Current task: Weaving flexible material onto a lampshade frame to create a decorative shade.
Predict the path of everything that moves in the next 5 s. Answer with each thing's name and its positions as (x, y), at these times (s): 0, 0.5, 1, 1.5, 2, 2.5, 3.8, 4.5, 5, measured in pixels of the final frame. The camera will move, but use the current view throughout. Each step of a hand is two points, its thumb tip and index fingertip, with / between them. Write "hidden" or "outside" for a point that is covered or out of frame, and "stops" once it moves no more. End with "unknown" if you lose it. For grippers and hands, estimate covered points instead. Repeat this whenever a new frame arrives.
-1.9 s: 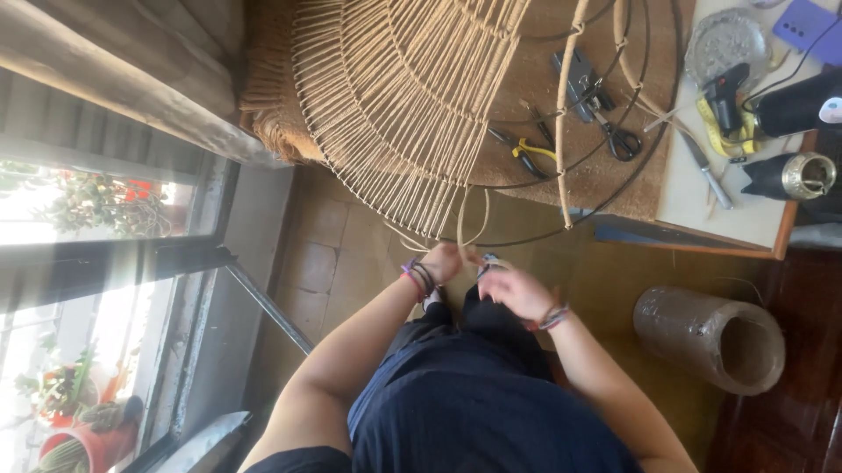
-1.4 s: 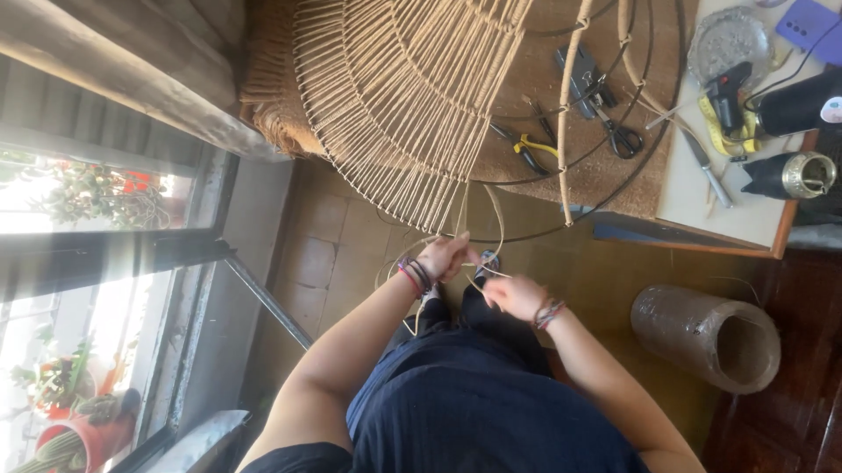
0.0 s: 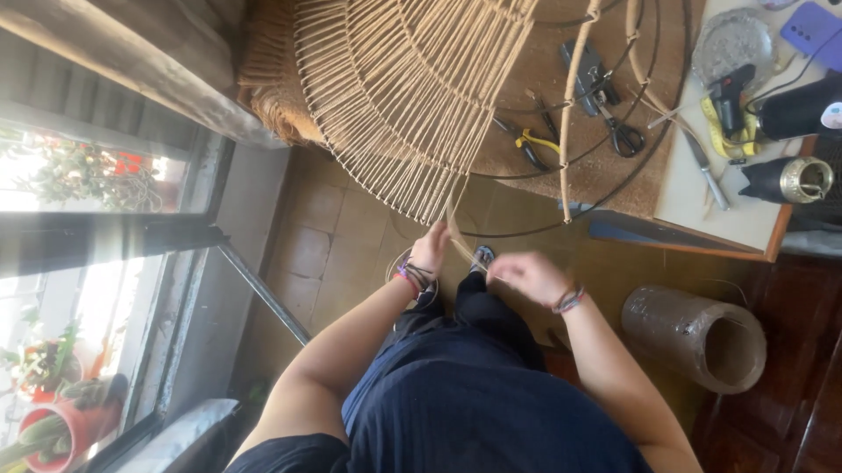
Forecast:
long tan weaving cord: (466, 251) (474, 293) (440, 269) (453, 236) (499, 272) (464, 299) (468, 289) (506, 290) (497, 262)
left hand: (453, 233)/(451, 236) (454, 242)/(456, 244) (441, 228)/(446, 234) (433, 211)/(425, 206) (451, 234)/(462, 238) (461, 264)/(450, 285) (467, 281)/(456, 286) (443, 268)/(444, 273) (444, 222)/(454, 228)
right hand: (504, 275)/(499, 273) (503, 297)/(498, 283) (483, 249)/(478, 242) (444, 222)/(451, 221) (491, 301)/(483, 307) (484, 305)/(484, 304) (495, 281)/(481, 274) (563, 258)/(557, 263) (504, 170)/(495, 171)

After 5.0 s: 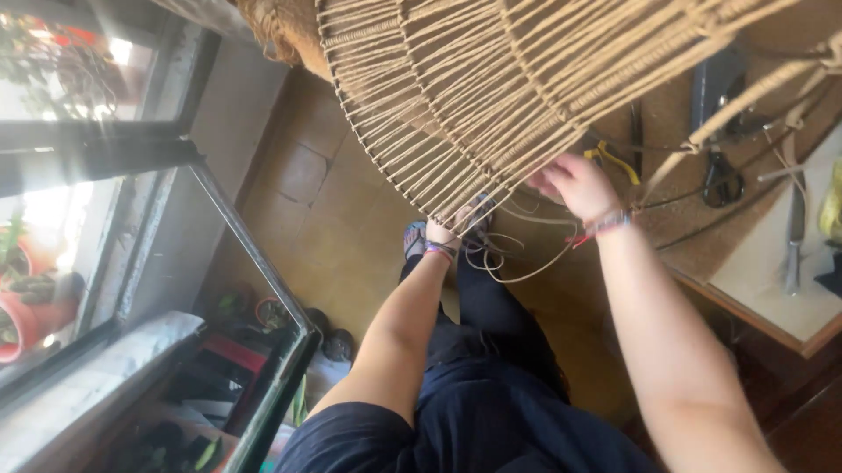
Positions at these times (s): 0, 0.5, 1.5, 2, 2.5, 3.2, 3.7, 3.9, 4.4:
long tan weaving cord: (507, 269) (515, 257) (586, 347) (543, 330) (516, 305) (518, 287) (579, 336) (558, 349) (502, 280)
left hand: (452, 202)/(463, 211) (484, 204)/(474, 194) (504, 200)/(518, 204) (461, 256)/(461, 248) (457, 239)/(457, 240) (461, 237)/(475, 249) (460, 252)/(469, 260) (464, 246)/(470, 250) (486, 203)/(486, 210)
right hand: (545, 173)/(534, 173) (500, 168)/(500, 168) (605, 379)/(609, 378) (525, 348)/(530, 326) (491, 253)/(489, 247) (501, 304)/(490, 307) (701, 373)/(678, 383) (614, 341)/(595, 341) (541, 187)/(538, 183)

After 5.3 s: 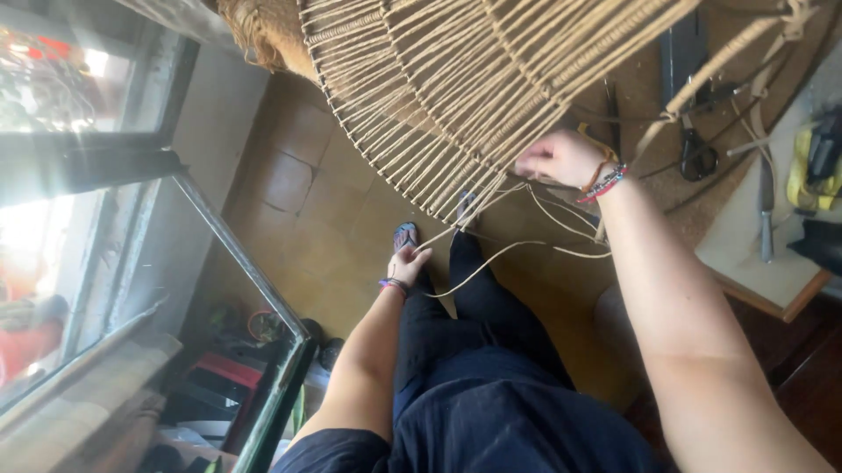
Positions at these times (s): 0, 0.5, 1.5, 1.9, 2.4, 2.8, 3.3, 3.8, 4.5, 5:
long tan weaving cord: (520, 243) (551, 283) (555, 226) (546, 209) (549, 199) (575, 206) (569, 219) (606, 202) (620, 174) (642, 159)
black binder clip: (703, 95) (703, 95) (703, 95) (703, 95) (703, 95) (703, 95) (703, 95) (703, 95) (703, 95) (736, 91)
left hand: (435, 250)/(425, 254) (489, 187)/(513, 209) (492, 158)/(502, 175) (508, 183)/(507, 189) (595, 76)/(566, 88) (680, 53)/(651, 68) (663, 59)/(625, 73) (680, 53)/(650, 73) (584, 140)/(567, 149) (613, 131)/(590, 147)
right hand: (522, 171)/(520, 171) (509, 332)/(512, 330) (497, 151)/(498, 159) (527, 84)/(537, 99) (569, 60)/(559, 77) (589, 94)/(581, 103) (551, 131)/(551, 143) (608, 124)/(624, 84) (754, 74)/outside (783, 93)/(800, 55)

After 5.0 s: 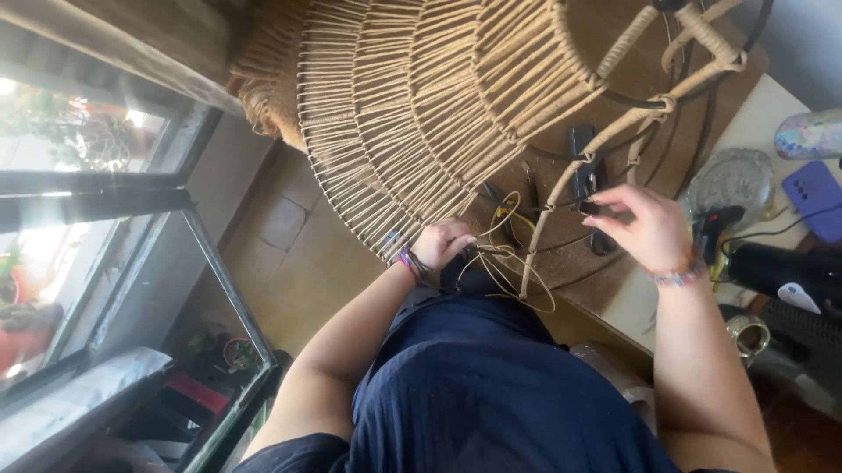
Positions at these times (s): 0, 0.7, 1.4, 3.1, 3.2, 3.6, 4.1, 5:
long tan weaving cord: (497, 256) (477, 280) (478, 314) (412, 392) (410, 378) (425, 363) (441, 354) (464, 303)
black binder clip: (589, 208) (471, 199) (468, 224) stops
left hand: (476, 236)/(467, 244) (458, 251)/(454, 255) (473, 296)/(490, 314) (396, 359)/(409, 354) (415, 365)/(440, 366) (402, 361)/(434, 359) (421, 362)/(449, 349) (422, 315)/(435, 320)
right hand: (587, 222)/(592, 201) (472, 211)/(483, 194) (480, 367)/(473, 371) (457, 422)/(445, 443) (417, 414)/(410, 419) (430, 425)/(419, 429) (438, 387)/(427, 392) (483, 321)/(484, 324)

